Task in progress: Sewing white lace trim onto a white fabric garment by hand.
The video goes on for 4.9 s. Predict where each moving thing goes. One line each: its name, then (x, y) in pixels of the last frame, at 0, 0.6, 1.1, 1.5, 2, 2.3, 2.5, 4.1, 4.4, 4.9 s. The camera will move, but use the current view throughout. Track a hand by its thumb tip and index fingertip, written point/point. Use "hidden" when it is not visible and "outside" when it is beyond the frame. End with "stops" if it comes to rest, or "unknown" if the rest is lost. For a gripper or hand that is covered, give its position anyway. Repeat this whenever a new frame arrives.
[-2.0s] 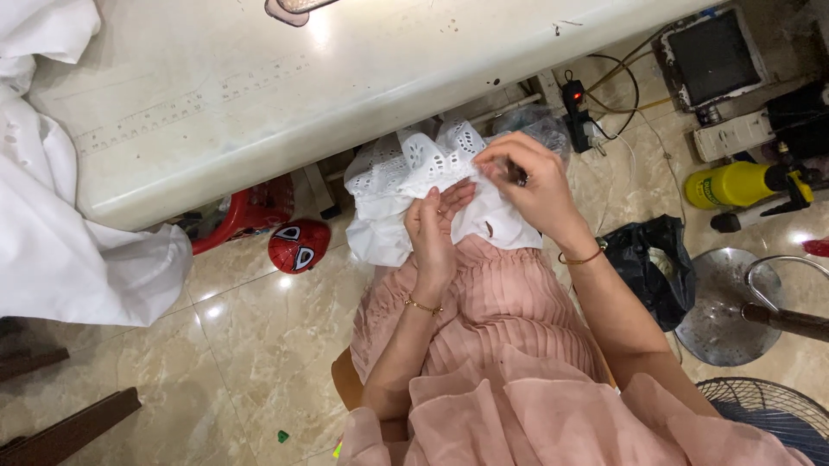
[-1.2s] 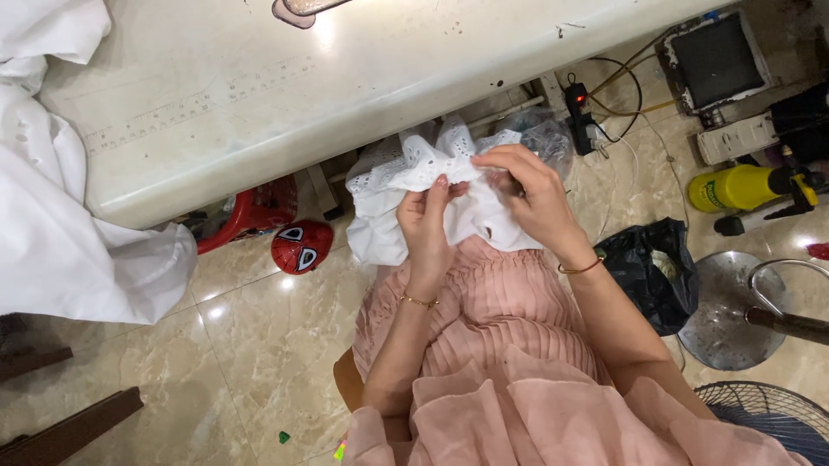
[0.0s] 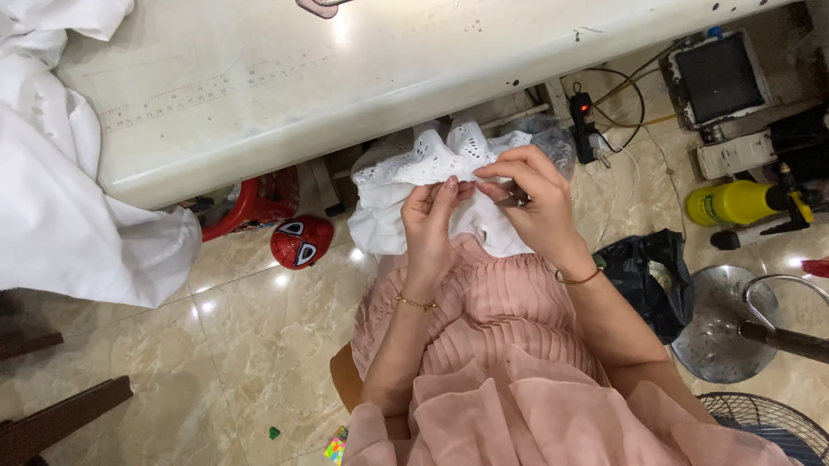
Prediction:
small metal thread snips: (514, 197) (498, 196) (523, 184) (547, 178) (517, 200) (528, 197) (530, 193) (516, 186) (499, 184) (526, 175)
left hand: (449, 183)/(456, 177) (462, 190)/(470, 181) (468, 188)/(472, 179) (463, 186)/(470, 177) (461, 183)/(473, 177) (464, 181)/(475, 174) (467, 182)/(477, 172) (481, 197)/(482, 197) (483, 199)/(484, 199) (472, 171)/(471, 171)
right hand: (480, 187)/(481, 171) (470, 183)/(480, 171) (493, 172)/(501, 168) (516, 168)/(519, 152) (489, 183)/(497, 176) (501, 173)/(513, 167) (504, 171)/(516, 169) (504, 194)/(521, 169) (495, 194)/(504, 177) (504, 177)/(515, 146)

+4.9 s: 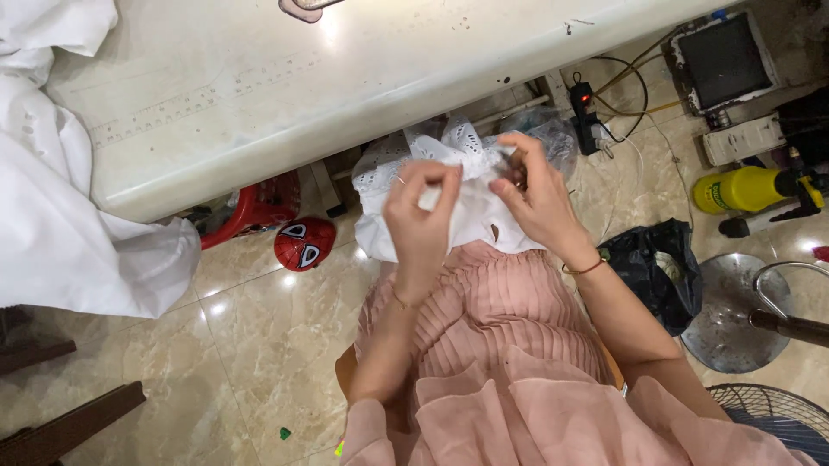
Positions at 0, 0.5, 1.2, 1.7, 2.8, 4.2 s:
small metal thread snips: (514, 173) (512, 175) (537, 163) (530, 174) (519, 190) (516, 197)
right hand: (493, 176)/(503, 144) (496, 178)/(489, 153) (518, 150)/(520, 152) (496, 171)/(506, 164) (492, 192)/(504, 158) (487, 193)/(497, 189)

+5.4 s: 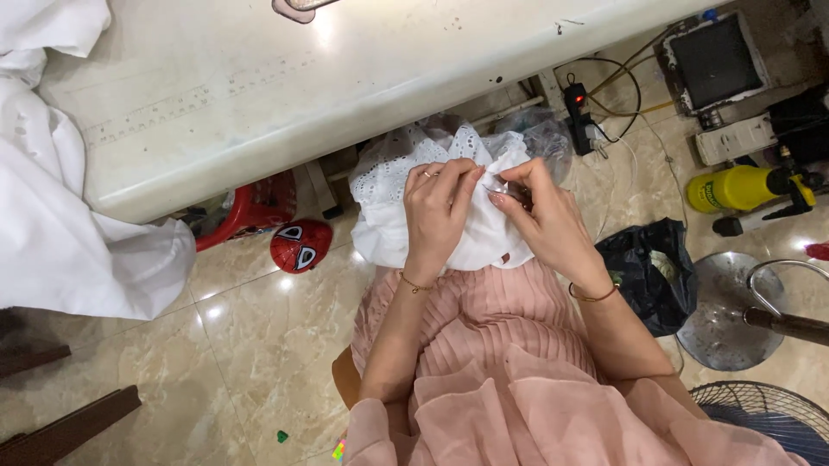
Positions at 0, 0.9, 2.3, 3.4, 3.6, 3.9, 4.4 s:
small metal thread snips: (510, 190) (519, 178) (545, 186) (515, 214) stops
left hand: (479, 171)/(474, 170) outside (499, 205)/(484, 190) (470, 216)/(473, 210) (464, 196)/(482, 203) (451, 190)/(467, 197) (455, 191)/(471, 195)
right hand: (495, 196)/(510, 178) (495, 185)/(509, 138) (519, 188)/(512, 165) (503, 190)/(492, 181) (501, 191)/(505, 191) (498, 195)/(497, 184) (485, 192)/(492, 182)

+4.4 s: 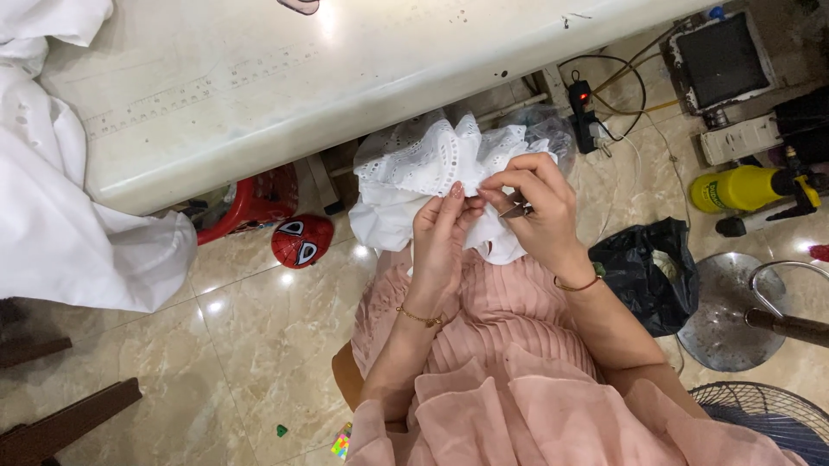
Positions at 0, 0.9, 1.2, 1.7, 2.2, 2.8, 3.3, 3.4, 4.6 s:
small metal thread snips: (514, 211) (511, 215) (497, 207) (518, 198) (498, 212) (528, 197) (493, 215) (495, 212) (529, 194)
right hand: (483, 191)/(491, 180) (493, 191)/(490, 180) (495, 193)/(486, 181) (493, 184)/(492, 171) (486, 193)/(482, 182) (498, 177)/(495, 169) (480, 192)/(479, 182) (482, 191)/(483, 182) (499, 178)/(497, 165)

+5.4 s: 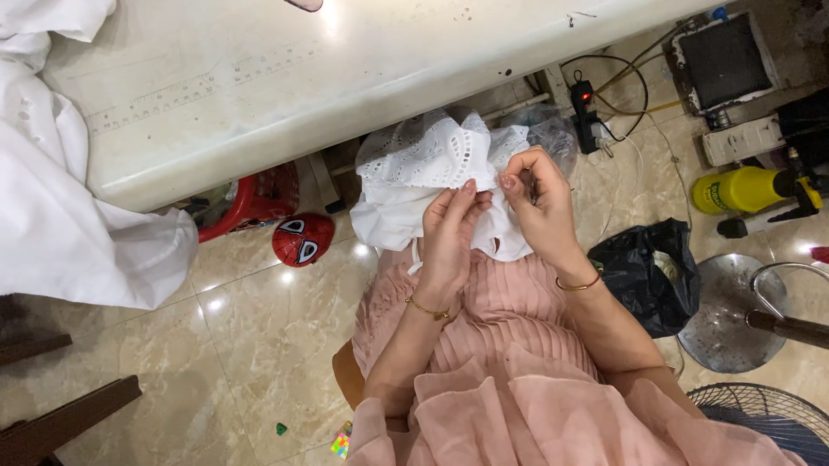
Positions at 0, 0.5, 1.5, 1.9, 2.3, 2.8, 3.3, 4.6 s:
small metal thread snips: (531, 188) (517, 185) (513, 189) (518, 188) (523, 186) (531, 166) (523, 181) (546, 185)
left hand: (467, 188)/(477, 186) (464, 186)/(474, 188) (469, 194)/(482, 188) (480, 192)/(485, 188) (484, 192)/(487, 192) (482, 194)/(482, 205) (473, 195)/(474, 204) (472, 188)/(474, 187)
right hand: (500, 176)/(508, 178) (499, 197)/(524, 168) (493, 192)/(491, 162) (503, 186)/(492, 166) (499, 178)/(499, 169) (510, 150)/(515, 155) (492, 186)/(496, 167) (508, 183)/(510, 163)

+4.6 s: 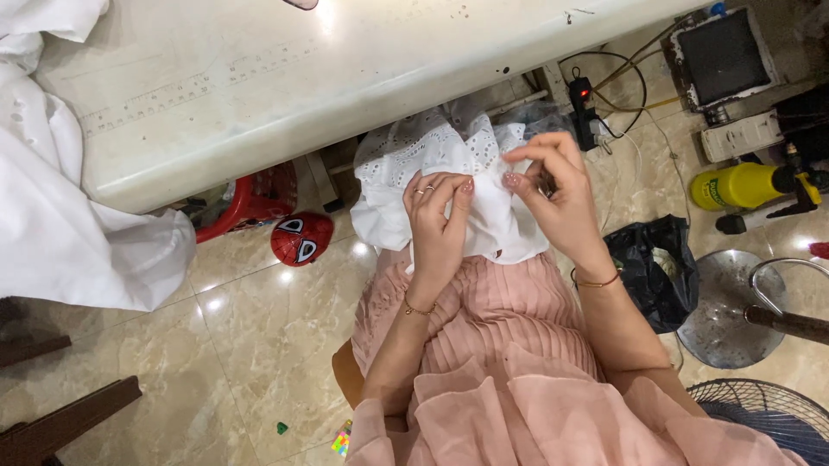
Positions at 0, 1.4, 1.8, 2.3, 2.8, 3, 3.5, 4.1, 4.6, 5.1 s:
small metal thread snips: (544, 183) (526, 186) (533, 177) (517, 193) (501, 178) (502, 178) (512, 173) (515, 171) (540, 191) (523, 186)
left hand: (470, 186)/(472, 185) (479, 189)/(477, 182) (476, 186)/(475, 182) (467, 181)/(469, 177) (467, 181)/(471, 179) (467, 182)/(470, 180) (467, 181)/(470, 178) (479, 194)/(473, 180) (474, 191)/(468, 182) (485, 195)/(479, 198)
right hand: (506, 181)/(508, 161) (492, 178)/(502, 174) (506, 165)/(513, 162) (500, 196)/(511, 176) (490, 187)/(502, 174) (496, 184)/(504, 177) (500, 183)/(509, 166) (496, 186)/(496, 136) (508, 194)/(517, 184) (501, 196)/(496, 178)

